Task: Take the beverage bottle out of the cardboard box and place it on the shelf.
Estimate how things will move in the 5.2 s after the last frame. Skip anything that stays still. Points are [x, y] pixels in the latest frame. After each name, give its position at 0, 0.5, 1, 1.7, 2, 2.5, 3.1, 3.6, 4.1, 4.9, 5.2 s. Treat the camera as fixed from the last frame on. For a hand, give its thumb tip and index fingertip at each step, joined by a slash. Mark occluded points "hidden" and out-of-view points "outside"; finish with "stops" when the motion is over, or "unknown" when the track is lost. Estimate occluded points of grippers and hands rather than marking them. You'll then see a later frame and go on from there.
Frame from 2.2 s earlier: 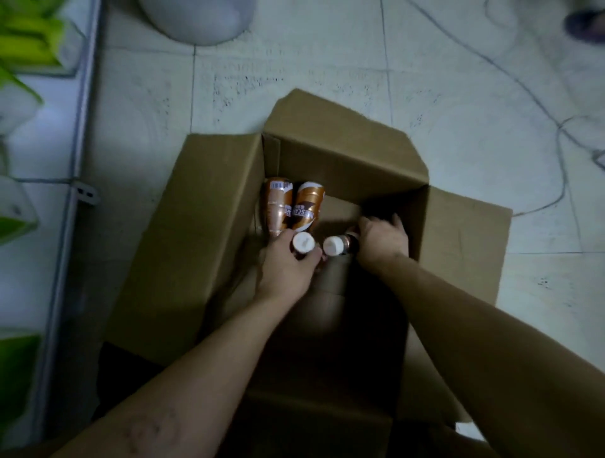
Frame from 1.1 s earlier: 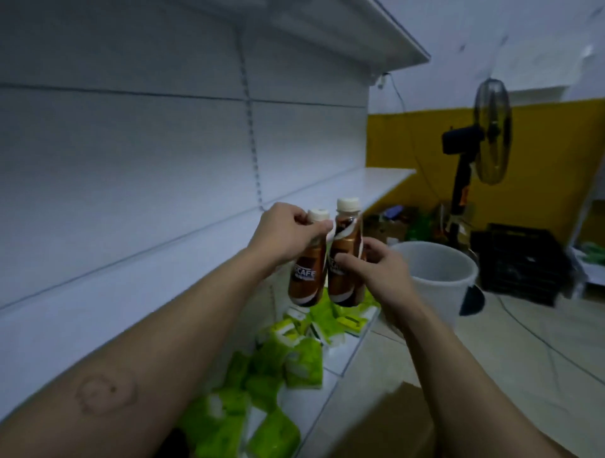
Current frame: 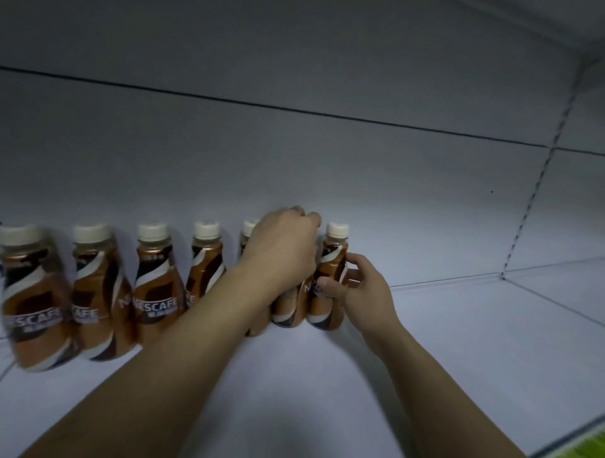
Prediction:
brown Nescafe coffee bottle: [291, 295] [294, 285] [295, 286] [423, 332] stops
brown Nescafe coffee bottle: [329, 279] [328, 276] [328, 273] [413, 325] stops
left hand: [315, 237]/[319, 222] [312, 245]/[306, 214] [311, 242]/[305, 216] [522, 329]/[506, 267] outside unknown
right hand: [319, 280]/[331, 259] [324, 301]/[343, 277] [325, 300]/[336, 276] [511, 338]/[558, 282] outside unknown

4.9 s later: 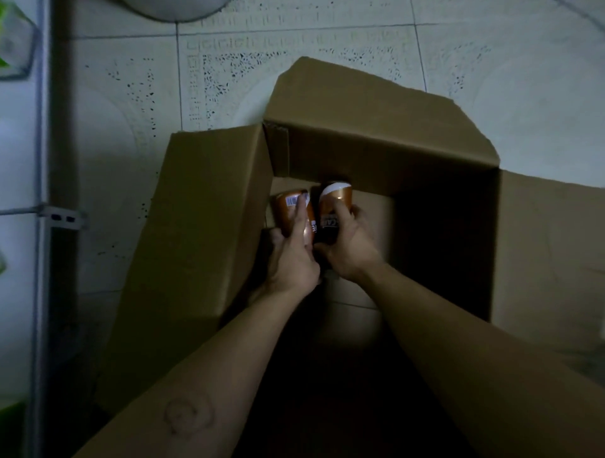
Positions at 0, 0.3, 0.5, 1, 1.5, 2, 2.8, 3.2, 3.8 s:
brown Nescafe coffee bottle: [295, 222] [299, 253] [299, 261] [302, 257] [321, 279] [265, 294] hidden hidden hidden
brown Nescafe coffee bottle: [333, 212] [343, 249] [354, 256] [353, 255] [385, 290] [486, 410] hidden hidden hidden
left hand: [312, 250]/[305, 193] [322, 289]/[300, 226] [328, 299]/[284, 235] [328, 293]/[292, 229] [329, 271]/[315, 264] unknown
right hand: [316, 241]/[331, 195] [316, 293]/[347, 230] [326, 300]/[373, 255] [337, 302]/[364, 276] [399, 274]/[417, 264] unknown

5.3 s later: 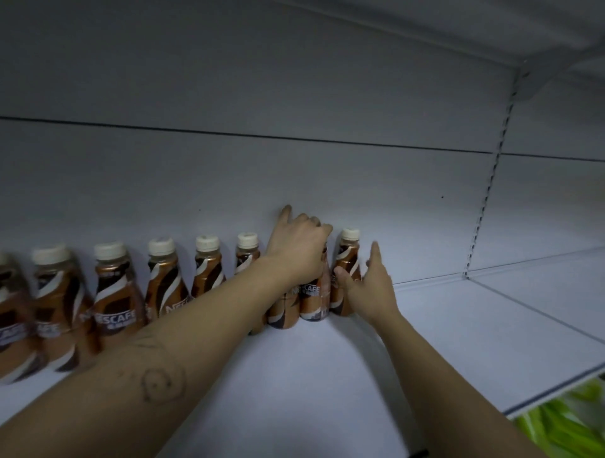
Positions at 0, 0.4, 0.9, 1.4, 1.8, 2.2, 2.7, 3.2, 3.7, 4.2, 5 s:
brown Nescafe coffee bottle: [316, 288] [315, 286] [318, 271] stops
brown Nescafe coffee bottle: [13, 321] [13, 321] [13, 321] [13, 321] [4, 316] [14, 314] [7, 315] outside outside stops
brown Nescafe coffee bottle: [64, 310] [64, 310] [64, 310] [64, 310] [64, 310] [44, 315] [30, 316] [13, 318] outside stops
brown Nescafe coffee bottle: [117, 297] [117, 297] [117, 297] [117, 297] [117, 297] [117, 297] [117, 297] [117, 297] [117, 297] [113, 306] [111, 314]
brown Nescafe coffee bottle: [166, 283] [166, 283] [166, 283] [166, 283] [166, 283] [166, 283] [166, 283] [166, 283] [166, 283] [129, 299] [136, 302]
left hand: [323, 257]/[329, 227] [310, 265]/[329, 221] [211, 260]/[220, 206] outside [15, 342]/outside [24, 340]/outside [24, 340]/outside [23, 340]/outside [4, 278]/outside [115, 256]/[125, 226] [115, 261]/[117, 229]
right hand: [334, 270]/[368, 242] [320, 296]/[362, 264] [250, 269]/[296, 218] [60, 347]/[120, 258] [6, 313]/[37, 252] [7, 261]/[55, 242] [21, 292]/[62, 238] [44, 292]/[68, 234] [146, 242]/[159, 221] [132, 290]/[172, 245] [161, 297]/[173, 252]

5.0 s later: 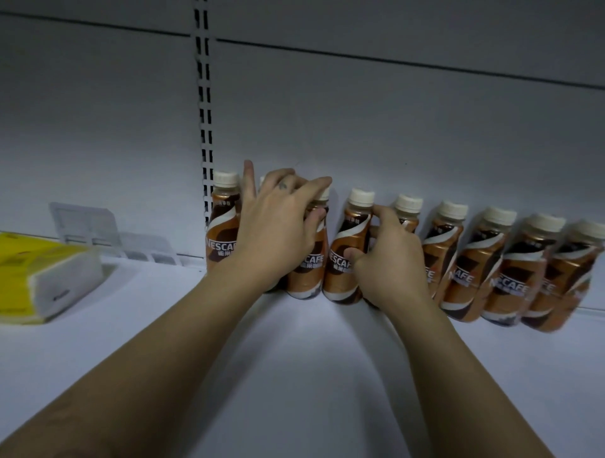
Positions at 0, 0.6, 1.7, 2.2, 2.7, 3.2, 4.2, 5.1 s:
brown Nescafe coffee bottle: [441, 253] [441, 253] [431, 262] [434, 261] [434, 262] [442, 264] stops
brown Nescafe coffee bottle: [348, 248] [363, 257] [363, 257] [363, 257] [363, 257] [365, 254] [358, 252] [349, 248]
brown Nescafe coffee bottle: [401, 231] [401, 231] [404, 251] [403, 252] [404, 255] [408, 254] [402, 255] [407, 255]
left hand: [322, 203]/[327, 172] [334, 203]/[333, 163] [430, 202]/[417, 191] [442, 206]/[411, 186] [431, 210]/[425, 186] [372, 225]/[377, 183] [378, 202]/[362, 165] [329, 240]/[326, 172]
right hand: [349, 250]/[367, 206] [420, 203]/[444, 169] [445, 205]/[452, 192] [435, 209]/[457, 198] [443, 219]/[457, 192] [393, 237]/[424, 186] [394, 237]/[447, 177] [350, 267]/[362, 245]

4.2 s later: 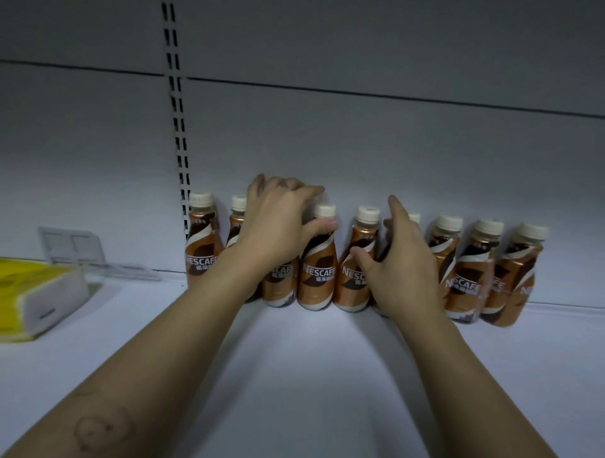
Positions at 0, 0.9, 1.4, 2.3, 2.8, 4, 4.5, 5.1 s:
brown Nescafe coffee bottle: [441, 257] [441, 257] [441, 257] [441, 257] [436, 270] [436, 277] stops
brown Nescafe coffee bottle: [318, 261] [315, 257] [314, 258] [368, 223] stops
brown Nescafe coffee bottle: [357, 262] [397, 292] stops
left hand: [337, 215]/[324, 182] [298, 250]/[292, 189] [304, 248]/[289, 185] [417, 224]/[430, 182] [442, 225]/[470, 216] [464, 239]/[467, 204] [496, 226]/[504, 183] [503, 235]/[501, 218]
right hand: [353, 246]/[396, 190] [318, 275]/[329, 254] [310, 278]/[320, 262] [476, 223]/[482, 217] [476, 233]/[499, 216] [474, 242]/[492, 224] [564, 250]/[590, 234] [504, 265]/[529, 253]

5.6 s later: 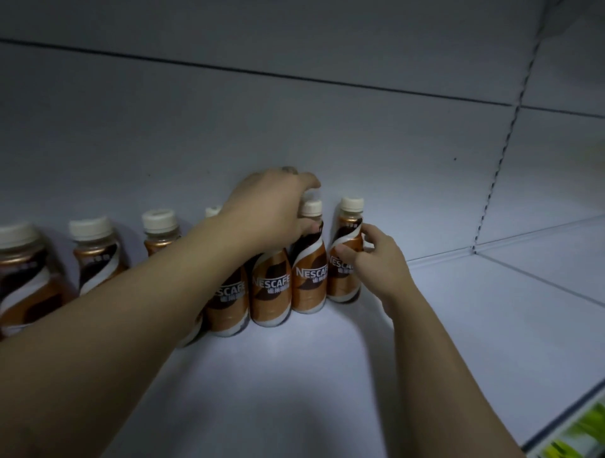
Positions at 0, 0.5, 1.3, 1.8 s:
left hand: [321, 224]/[320, 180] [289, 232]/[290, 196] [288, 231]/[293, 188] [305, 228]/[322, 185]
right hand: [341, 250]/[345, 228] [335, 261]/[347, 232] [344, 263]/[345, 235] [335, 264]/[346, 239]

